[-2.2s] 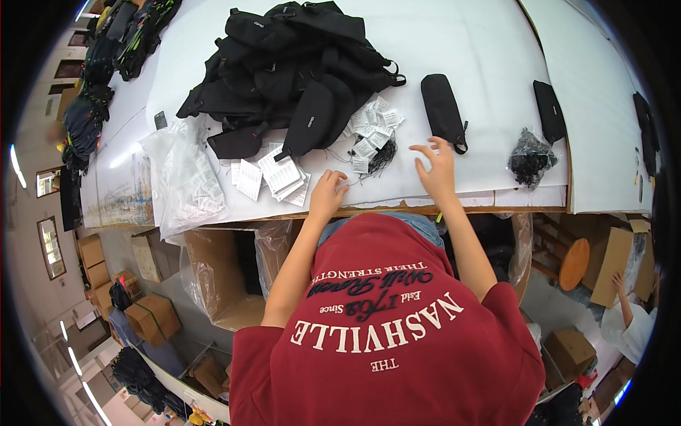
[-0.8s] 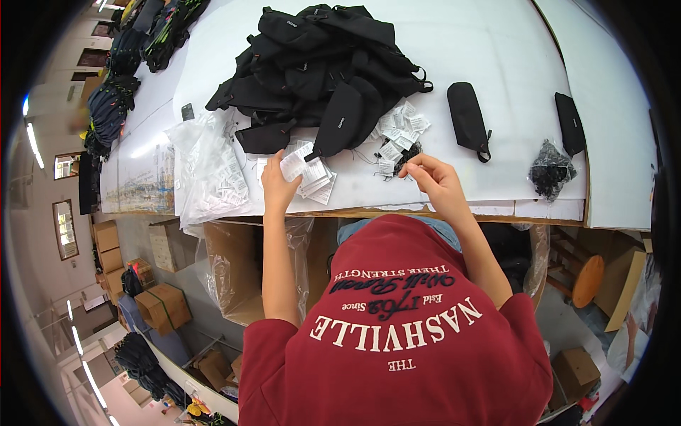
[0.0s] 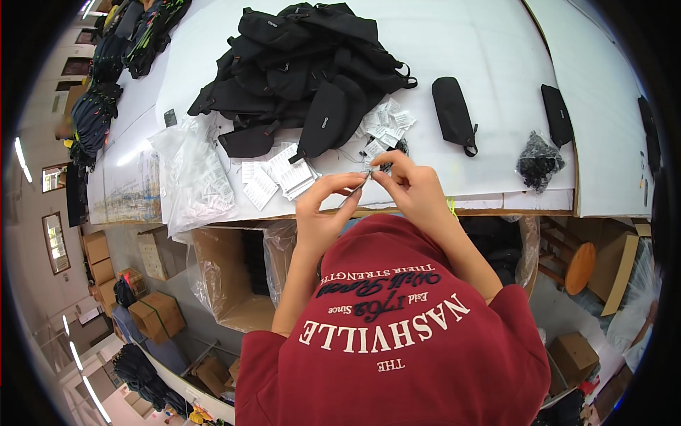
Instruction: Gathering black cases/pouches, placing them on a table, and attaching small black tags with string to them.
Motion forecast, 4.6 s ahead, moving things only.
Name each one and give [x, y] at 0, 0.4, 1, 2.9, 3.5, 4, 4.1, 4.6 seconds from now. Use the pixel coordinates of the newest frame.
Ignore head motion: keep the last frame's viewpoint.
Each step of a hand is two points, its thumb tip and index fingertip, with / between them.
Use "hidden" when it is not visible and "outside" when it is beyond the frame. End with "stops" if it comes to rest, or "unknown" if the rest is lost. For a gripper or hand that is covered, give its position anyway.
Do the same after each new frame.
black zippered pouch: [322, 120] [322, 120] [322, 120] [365, 157] [374, 179] [374, 179] [379, 180] [381, 190]
black and white hang tag: [354, 189] [364, 211] [379, 209] [383, 177] [384, 202] [388, 210] [387, 210] hidden
thin black tag string: [369, 175] [370, 187] [371, 177] [379, 186] [386, 189] [384, 191] [387, 193] hidden
left hand: [357, 193]/[359, 179] [360, 187]/[365, 183] [367, 182]/[371, 183] [363, 185]/[363, 183] [377, 194]/[377, 191] [378, 194]/[375, 190] [383, 196]/[378, 191] [428, 247]/[425, 242]
right hand: [379, 176]/[381, 175] [378, 189]/[381, 186] [375, 181]/[380, 179] [396, 186]/[398, 178] [391, 186]/[396, 170] [388, 188]/[395, 175] [390, 191]/[397, 178] [380, 201]/[394, 186]

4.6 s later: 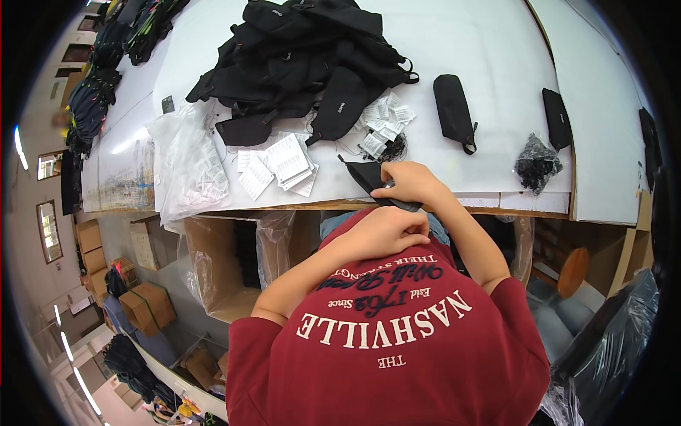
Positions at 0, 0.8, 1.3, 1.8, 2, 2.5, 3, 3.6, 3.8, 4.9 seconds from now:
black zippered pouch: [378, 183] [377, 190] [372, 194] [370, 193] [369, 192] [372, 220] [357, 218] [374, 216] [374, 217] [413, 187]
black and white hang tag: hidden hidden hidden hidden hidden hidden [431, 191] [425, 145] [415, 163] hidden
thin black tag string: hidden hidden hidden hidden hidden hidden [403, 196] [428, 178] [423, 187] hidden
left hand: [424, 242]/[420, 236] [365, 202]/[372, 191] [353, 208]/[361, 198] [351, 215]/[358, 203] [347, 213]/[354, 200] [352, 241]/[343, 230] [340, 238]/[347, 229] [356, 230]/[361, 226] [358, 233]/[362, 228] [372, 158]/[360, 151]
right hand: [375, 195]/[390, 180] [400, 191]/[406, 185] [393, 203]/[398, 198] [393, 194]/[399, 189] [390, 197]/[396, 191] [409, 213]/[395, 203] [426, 208]/[428, 199] [426, 142]/[413, 153] [415, 161]/[408, 174] [424, 204]/[439, 197]

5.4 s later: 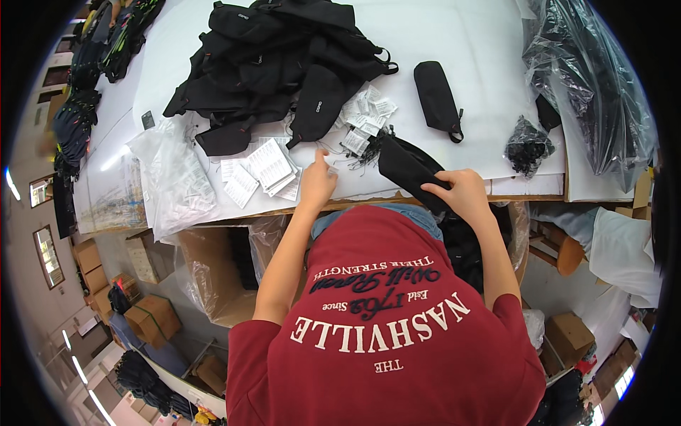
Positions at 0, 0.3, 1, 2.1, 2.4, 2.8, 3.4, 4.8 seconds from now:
black zippered pouch: [412, 174] [372, 176] [319, 149] [361, 171] [327, 143] [325, 136] [325, 137] [445, 98]
left hand: [336, 176]/[328, 160] [333, 166]/[326, 160] [304, 151]/[314, 137] [363, 159]/[364, 150] [320, 131]/[332, 129] [311, 127]/[321, 121] [299, 133]/[315, 123] [318, 231]/[324, 191]
right hand: [426, 186]/[441, 186] [391, 193]/[401, 186] [364, 171]/[366, 163] [390, 120]/[395, 119] [363, 201]/[368, 195] [363, 186]/[362, 169] [353, 200]/[333, 174] [396, 162]/[395, 157]

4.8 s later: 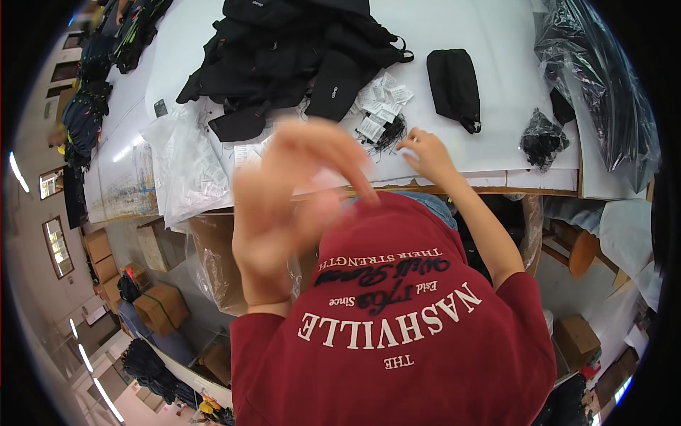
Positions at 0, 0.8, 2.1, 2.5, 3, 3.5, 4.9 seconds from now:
black zippered pouch: [334, 87] [334, 87] [334, 87] [334, 87] [334, 87] [334, 87] [374, 134]
black and white hang tag: hidden [284, 150] [346, 180] [366, 190] [375, 187] [380, 159] [386, 137]
thin black tag string: hidden [382, 141] [362, 156] [369, 162] [369, 156] [389, 167] [377, 150]
left hand: [334, 202]/[341, 164] [286, 153]/[263, 136] [352, 169]/[353, 157] [362, 164]/[365, 163] [357, 141]/[358, 140] [313, 137]/[306, 131] [352, 147]/[357, 145]
right hand: [412, 151]/[411, 146] [386, 119]/[390, 118] [369, 162]/[370, 148] [375, 167]/[379, 164] [378, 161]/[380, 169] [390, 162]/[390, 166] [404, 143]/[404, 136]

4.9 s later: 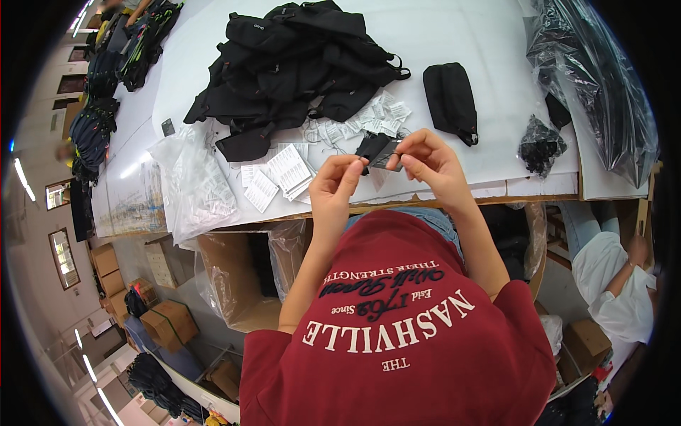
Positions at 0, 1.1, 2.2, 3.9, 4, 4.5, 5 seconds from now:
black zippered pouch: [375, 151] [375, 162] [380, 158] [384, 172] [385, 172] [380, 177] [375, 177]
black and white hang tag: [385, 154] [399, 207] [383, 200] hidden hidden hidden hidden
thin black tag string: [378, 167] [391, 187] [384, 185] hidden hidden hidden hidden
left hand: [354, 165]/[359, 163] [391, 198]/[385, 198] [382, 187]/[378, 182] [375, 189]/[380, 173] [373, 190]/[380, 174] [371, 196]/[380, 179] [361, 193]/[365, 179]
right hand: [402, 160]/[403, 153] [396, 186]/[398, 176] [385, 184]/[393, 176] [399, 174]/[406, 165] [399, 172]/[406, 163] [395, 176]/[400, 168] [394, 181]/[401, 174]

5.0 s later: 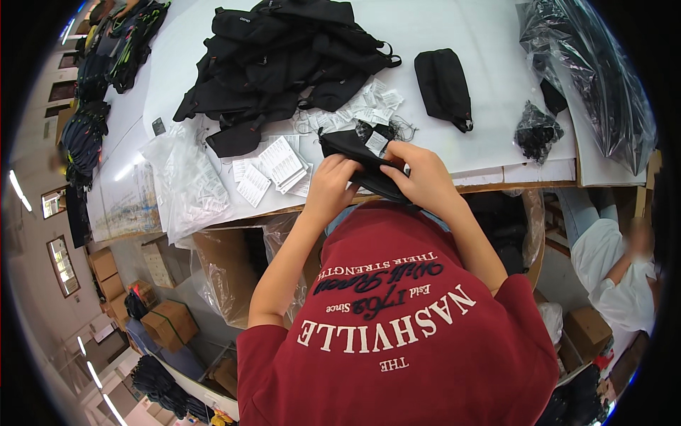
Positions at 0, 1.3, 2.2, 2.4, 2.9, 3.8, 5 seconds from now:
black zippered pouch: [368, 166] [353, 186] [370, 178] [374, 177] [377, 168] [391, 175] [386, 155]
black and white hang tag: hidden [417, 187] [456, 105] [440, 104] [367, 139] hidden [377, 145]
thin black tag string: hidden [395, 182] [440, 147] [437, 140] hidden hidden hidden
left hand: [354, 183]/[358, 169] [352, 199]/[358, 189] [362, 198]/[355, 187] [367, 196]/[359, 187] [372, 187]/[371, 177] [382, 174]/[376, 166] [372, 139]/[373, 133]
right hand: [388, 170]/[394, 162] [404, 192]/[397, 162] [446, 102]/[434, 98] [433, 106]/[420, 103] [378, 145]/[395, 149] [396, 176]/[406, 173] [399, 169]/[403, 161]

